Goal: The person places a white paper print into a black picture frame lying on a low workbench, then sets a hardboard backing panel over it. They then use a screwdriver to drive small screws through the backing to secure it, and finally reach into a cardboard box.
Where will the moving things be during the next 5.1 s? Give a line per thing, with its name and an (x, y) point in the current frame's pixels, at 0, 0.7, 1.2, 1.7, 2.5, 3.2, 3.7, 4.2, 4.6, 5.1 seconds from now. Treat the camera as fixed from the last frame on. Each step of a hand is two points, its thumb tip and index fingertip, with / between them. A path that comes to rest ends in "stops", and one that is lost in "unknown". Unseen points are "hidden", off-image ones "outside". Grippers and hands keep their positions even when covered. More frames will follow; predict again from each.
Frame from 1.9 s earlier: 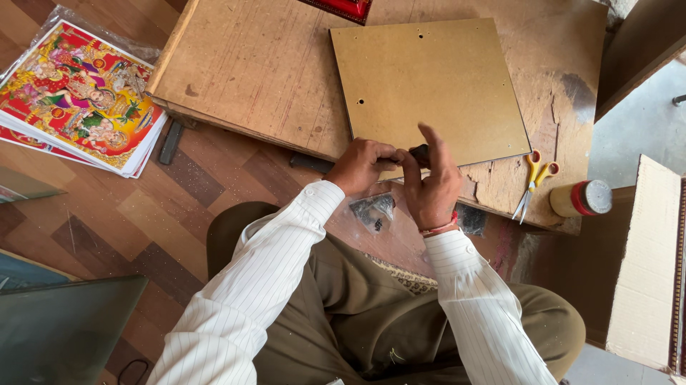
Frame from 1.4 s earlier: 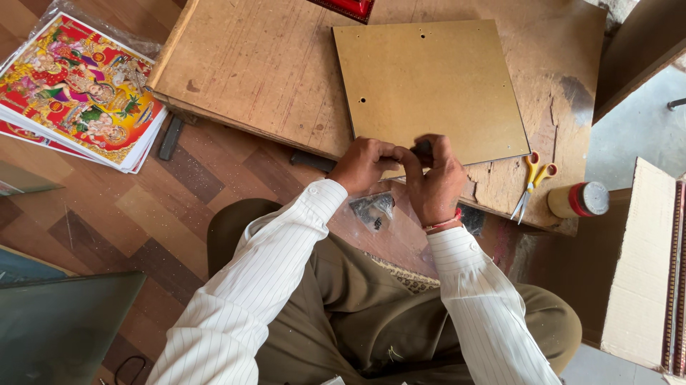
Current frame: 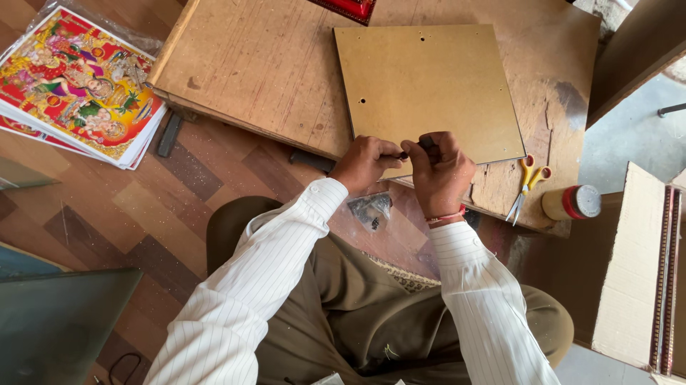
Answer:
picture frame with hardboard backing: (427, 98) (427, 98) (427, 98) (427, 98) (427, 98) (427, 98) (427, 98) (426, 101) (435, 118) (465, 128)
black-handled screwdriver: (407, 154) (406, 154) (405, 154) (408, 155) (411, 147) (413, 149) (437, 187) (409, 227) (420, 241) (420, 241)
left hand: (401, 164)/(403, 153) (400, 165)/(400, 156) (398, 172)/(398, 157) (398, 171)/(397, 158) (392, 179)/(390, 161) (390, 162)/(389, 160) (380, 156)/(379, 143) (381, 159)/(342, 113) (400, 172)/(386, 163) (364, 115)/(373, 119)
right hand: (409, 141)/(423, 142) (408, 143)/(420, 137) (405, 141)/(420, 143) (416, 145)/(420, 140) (403, 138)/(416, 138) (403, 141)/(418, 144) (416, 175)/(428, 173) (393, 238)/(391, 231) (425, 185)/(408, 188) (488, 205)/(483, 206)

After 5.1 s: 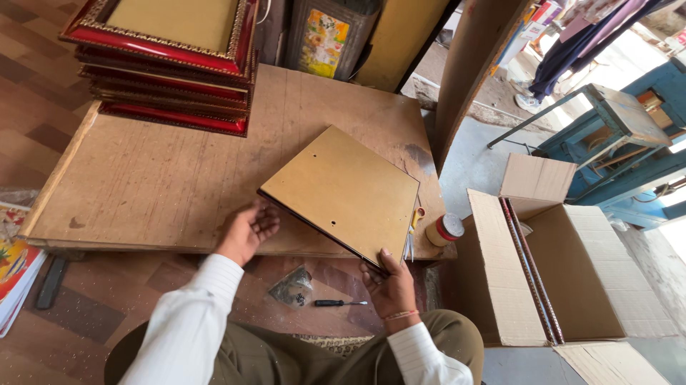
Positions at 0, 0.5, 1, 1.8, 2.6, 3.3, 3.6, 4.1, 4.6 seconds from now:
picture frame with hardboard backing: (345, 196) (357, 218) (285, 228) (284, 186) (286, 184) stops
left hand: (263, 206)/(273, 208) (298, 191)/(308, 199) (247, 256)/(247, 250) (276, 239)/(281, 243) (289, 240)/(299, 251) (290, 241)/(299, 255) (314, 263)/(313, 263) (316, 275)/(318, 272) (290, 236)/(290, 234)
right hand: (386, 251)/(383, 253) (424, 280)/(414, 267) (379, 237)/(376, 234) (370, 234)/(375, 229) (302, 300)/(306, 297) (309, 288)/(310, 287) (322, 274)/(318, 272) (326, 274)/(329, 268) (329, 299)/(330, 285)

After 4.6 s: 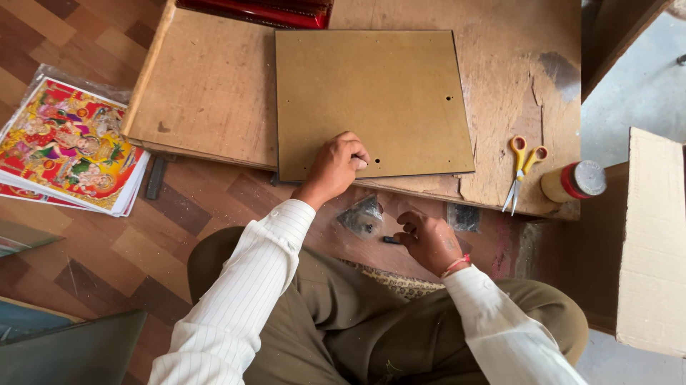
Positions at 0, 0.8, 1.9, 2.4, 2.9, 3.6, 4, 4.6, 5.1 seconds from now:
black-handled screwdriver: (396, 241) (394, 238) (413, 193) (372, 150) (363, 151) stops
left hand: (363, 163)/(363, 160) (364, 157)/(365, 154) (366, 157)/(365, 155) (360, 159)/(365, 159) (362, 160)/(366, 161) (367, 160)/(370, 161) (382, 157)/(380, 151) stops
right hand: (398, 236)/(402, 222) (397, 239)/(399, 224) (423, 195)/(435, 160) (393, 149)/(403, 120) (383, 147)/(393, 120) (384, 146)/(393, 123) (380, 138)/(397, 122) (380, 138)/(396, 128) (379, 139)/(390, 128)

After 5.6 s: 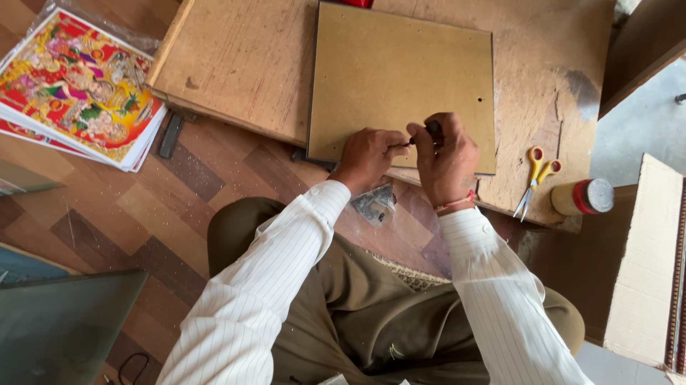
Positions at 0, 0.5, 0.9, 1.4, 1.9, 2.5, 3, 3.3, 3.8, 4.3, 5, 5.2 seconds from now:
picture frame with hardboard backing: (403, 89) (403, 89) (403, 89) (403, 89) (403, 89) (403, 89) (403, 89) (403, 89) (403, 89) (398, 92) (382, 94) (384, 91)
black-handled screwdriver: (416, 138) (418, 138) (416, 137) (416, 138) (417, 141) (415, 141) (417, 142) (417, 141) (417, 141) (501, 227) (465, 219) (464, 224)
left hand: (410, 148)/(404, 146) (412, 147)/(408, 144) (411, 148)/(407, 145) (411, 150)/(408, 145) (409, 149)/(406, 144) (408, 149)/(406, 144) (409, 148)/(406, 145) (408, 149)/(406, 144) (406, 150)/(404, 146) (406, 169)/(408, 157) (384, 217)/(387, 219) (381, 219)/(381, 218)
right hand: (416, 125)/(430, 119) (419, 124)/(429, 119) (418, 124)/(428, 124) (427, 130)/(431, 123) (421, 128)/(434, 128) (422, 127)/(430, 127) (427, 132)/(429, 119) (429, 128)/(431, 123) (426, 128)/(431, 123) (501, 166)/(496, 170) (452, 172)/(454, 182) (452, 170)/(454, 181)

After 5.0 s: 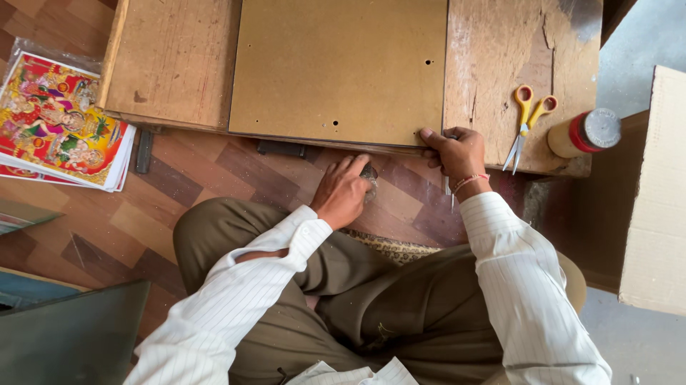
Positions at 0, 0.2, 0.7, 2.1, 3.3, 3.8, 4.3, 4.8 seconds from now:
black-handled screwdriver: (447, 180) (448, 185) (451, 179) (458, 129) (448, 128) (463, 126) (493, 111) (454, 122)
left hand: (360, 192)/(364, 194) (362, 194)/(362, 193) (354, 192)/(357, 188) (418, 117)/(423, 122) (408, 127)/(407, 126) (415, 129)/(409, 130) (412, 127)/(408, 125) (409, 126)/(410, 125)
right hand: (424, 131)/(430, 141) (424, 129)/(431, 140) (428, 133)/(436, 146) (432, 125)/(430, 119) (431, 128)/(428, 121) (442, 127)/(447, 120) (473, 109)/(489, 84) (448, 111)/(456, 84)

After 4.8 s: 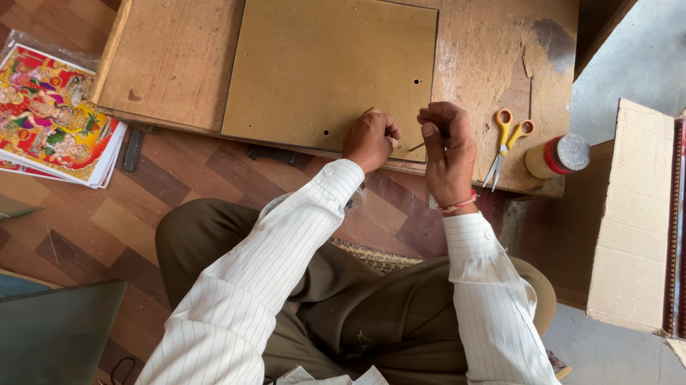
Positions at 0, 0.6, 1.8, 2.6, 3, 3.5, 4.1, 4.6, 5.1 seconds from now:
black-handled screwdriver: (433, 137) (421, 130) (418, 123) (424, 124) (424, 125) (418, 128) stops
left hand: (393, 140)/(394, 139) (404, 142)/(406, 135) (409, 142)/(408, 136) (415, 141)/(412, 135) stops
right hand: (428, 127)/(436, 101) (419, 131)/(434, 94) (413, 124)/(422, 88) (414, 124)/(432, 110) (410, 119)/(428, 117) (423, 116)/(424, 94) (421, 115)/(434, 106) (418, 115)/(435, 113) (420, 114)/(434, 114)

